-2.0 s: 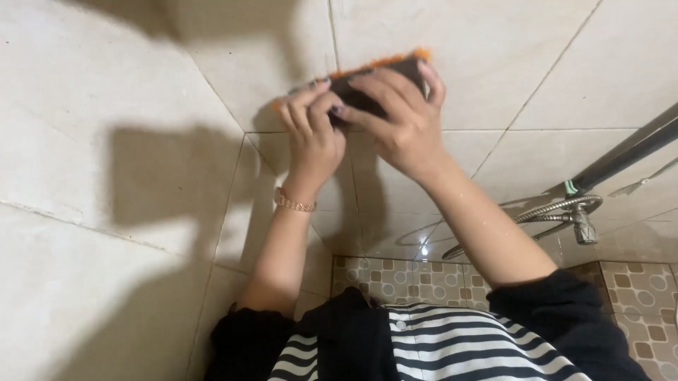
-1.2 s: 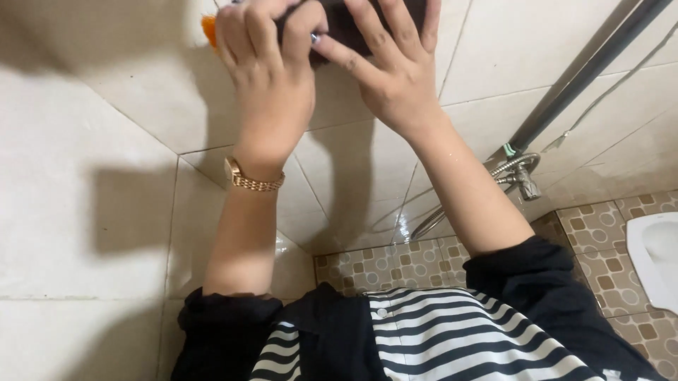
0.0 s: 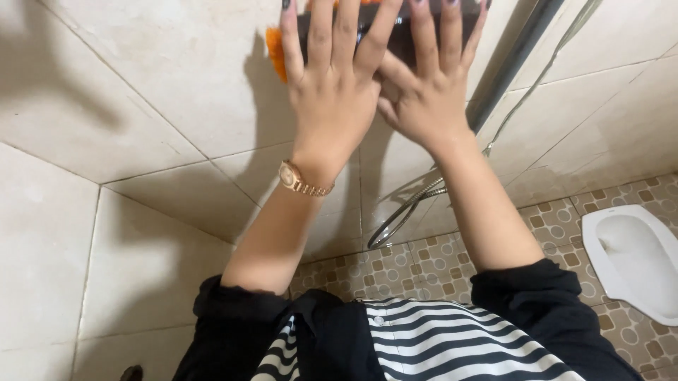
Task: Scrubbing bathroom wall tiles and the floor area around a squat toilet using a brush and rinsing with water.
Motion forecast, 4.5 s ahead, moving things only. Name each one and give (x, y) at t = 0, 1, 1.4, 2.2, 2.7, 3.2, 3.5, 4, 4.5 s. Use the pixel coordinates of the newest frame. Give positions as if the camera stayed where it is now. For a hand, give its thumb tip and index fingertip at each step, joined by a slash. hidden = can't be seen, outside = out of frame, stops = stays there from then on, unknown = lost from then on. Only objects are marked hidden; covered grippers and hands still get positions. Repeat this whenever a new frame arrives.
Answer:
dark scrub brush with orange bristles: (376, 34) outside (389, 99) (305, 141) (397, 145) (298, 173) (402, 157) (347, 179) (325, 178)
right hand: (362, 80)/(362, 39) (400, 29)/outside (389, 125)/(380, 114) (308, 167)/(307, 163) (387, 158)/(391, 155) (306, 197)/(295, 193) (399, 173)/(400, 168) (357, 193)/(347, 192) (339, 186)/(323, 188)

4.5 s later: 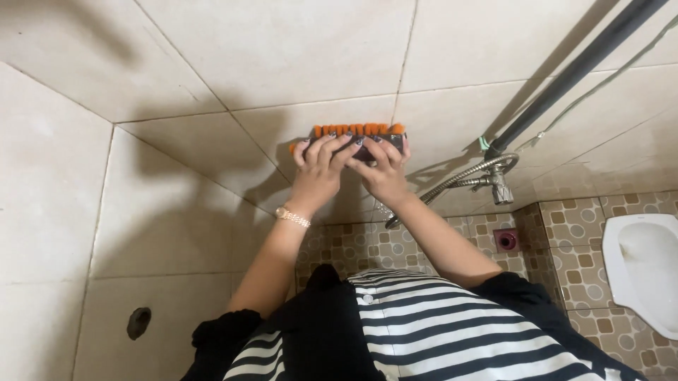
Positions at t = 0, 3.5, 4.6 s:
dark scrub brush with orange bristles: (351, 145) (513, 3) outside
right hand: (363, 155)/(346, 155) (497, 33)/(506, 13) outside

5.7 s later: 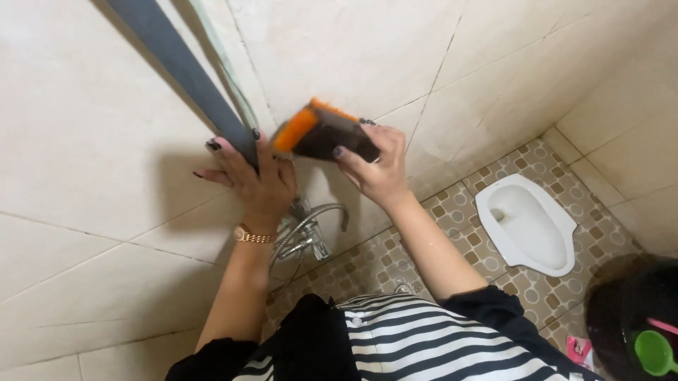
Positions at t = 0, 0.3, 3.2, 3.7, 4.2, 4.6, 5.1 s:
dark scrub brush with orange bristles: (326, 133) (474, 64) hidden hidden (262, 71) (442, 80) (407, 122)
pale green plastic string: (228, 74) (228, 74) (190, 117) (186, 116) (182, 139) (136, 139) (278, 161)
left hand: (270, 157)/(262, 132) (259, 161)/(253, 133) (228, 258)/(248, 264) (221, 252)/(242, 266) (223, 263)/(238, 260) (187, 272)/(202, 270) (321, 263)/(291, 230)
right hand: (343, 150)/(348, 139) (439, 100)/(472, 78) unknown

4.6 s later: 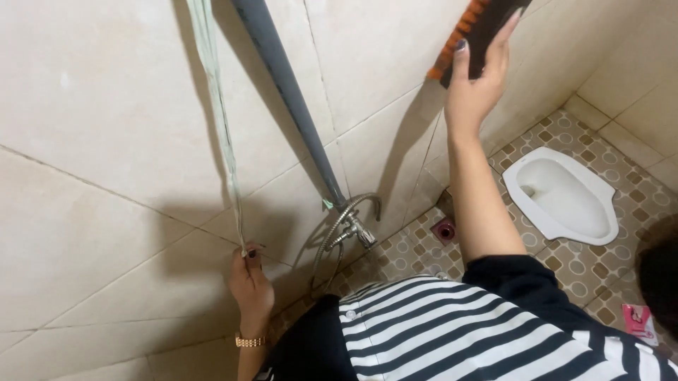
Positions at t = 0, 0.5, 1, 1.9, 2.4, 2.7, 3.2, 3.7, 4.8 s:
dark scrub brush with orange bristles: (479, 32) (440, 88) (476, 67) outside outside outside (549, 22) (486, 44) (419, 116)
pale green plastic string: (219, 111) (343, 164) stops
left hand: (250, 254)/(262, 251) (370, 238)/(337, 209) (367, 230)/(337, 206) (368, 226)/(331, 211) (361, 227)/(337, 226) (369, 221)/(335, 212) (377, 221)/(344, 208) (372, 227)/(341, 206) (365, 247)/(329, 233)
right hand: (467, 44)/(520, 16) (423, 118)/(462, 90) (450, 95)/(491, 66) outside outside outside (515, 35)/(562, 27) (449, 78)/(505, 54) (401, 147)/(436, 110)

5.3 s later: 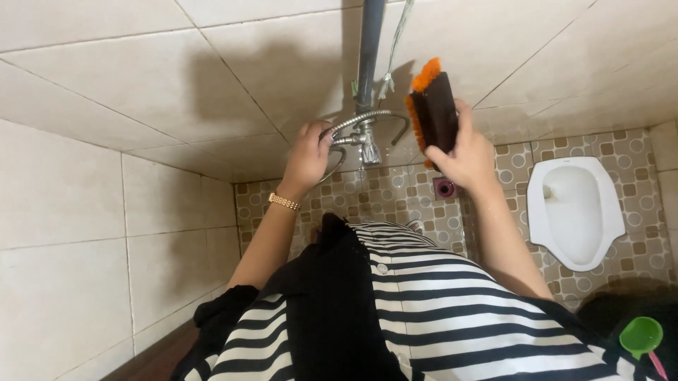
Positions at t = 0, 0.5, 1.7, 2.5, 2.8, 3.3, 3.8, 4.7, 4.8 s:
dark scrub brush with orange bristles: (433, 111) (481, 141) (493, 142) (456, 150) (428, 160) (415, 178) (400, 211) (396, 197) (402, 202)
flexible metal hose: (339, 127) (320, 133) (348, 135) (359, 147) (395, 177) (397, 211) (380, 229) (343, 258) (343, 233)
left hand: (332, 135)/(332, 128) (305, 150)/(298, 145) (375, 144)/(375, 142) (373, 167)/(374, 181) (409, 203)/(410, 202) (400, 266)/(405, 257) (373, 296)/(385, 281) (350, 268)/(359, 270) (339, 269)/(351, 266)
right hand: (427, 150)/(452, 104) (466, 160)/(491, 131) (487, 161)/(500, 137) (456, 155)/(442, 149) (429, 141)/(412, 154) (421, 160)/(401, 167) (400, 191)/(387, 206) (393, 189)/(384, 190) (399, 193)/(390, 193)

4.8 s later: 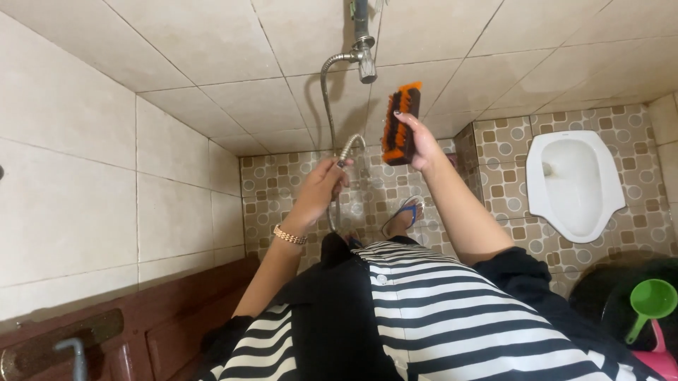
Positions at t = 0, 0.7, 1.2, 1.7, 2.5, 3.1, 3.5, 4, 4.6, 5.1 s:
dark scrub brush with orange bristles: (400, 125) (430, 128) (394, 64) (351, 48) (357, 86) (355, 36) (320, 36) (308, 82) (438, 29) (419, 63)
flexible metal hose: (343, 159) (325, 73) (319, 48) (300, 53) (297, 53) (293, 65) (304, 40) (290, 32) (316, 21) (321, 26)
left hand: (338, 165)/(350, 166) (320, 84)/(328, 73) (315, 62)/(317, 50) (293, 68)/(297, 58) (290, 70)/(296, 61) (288, 78)/(294, 72) (297, 57)/(301, 50) (284, 41)/(287, 37) (312, 32)/(312, 31) (314, 32)/(321, 34)
right hand: (397, 113)/(389, 120) (435, 114)/(425, 124) (391, 84)/(397, 65) (340, 52)/(349, 42) (361, 114)/(364, 88) (361, 61)/(368, 48) (334, 61)/(323, 42) (334, 100)/(334, 86) (440, 59)/(448, 26) (416, 70)/(421, 56)

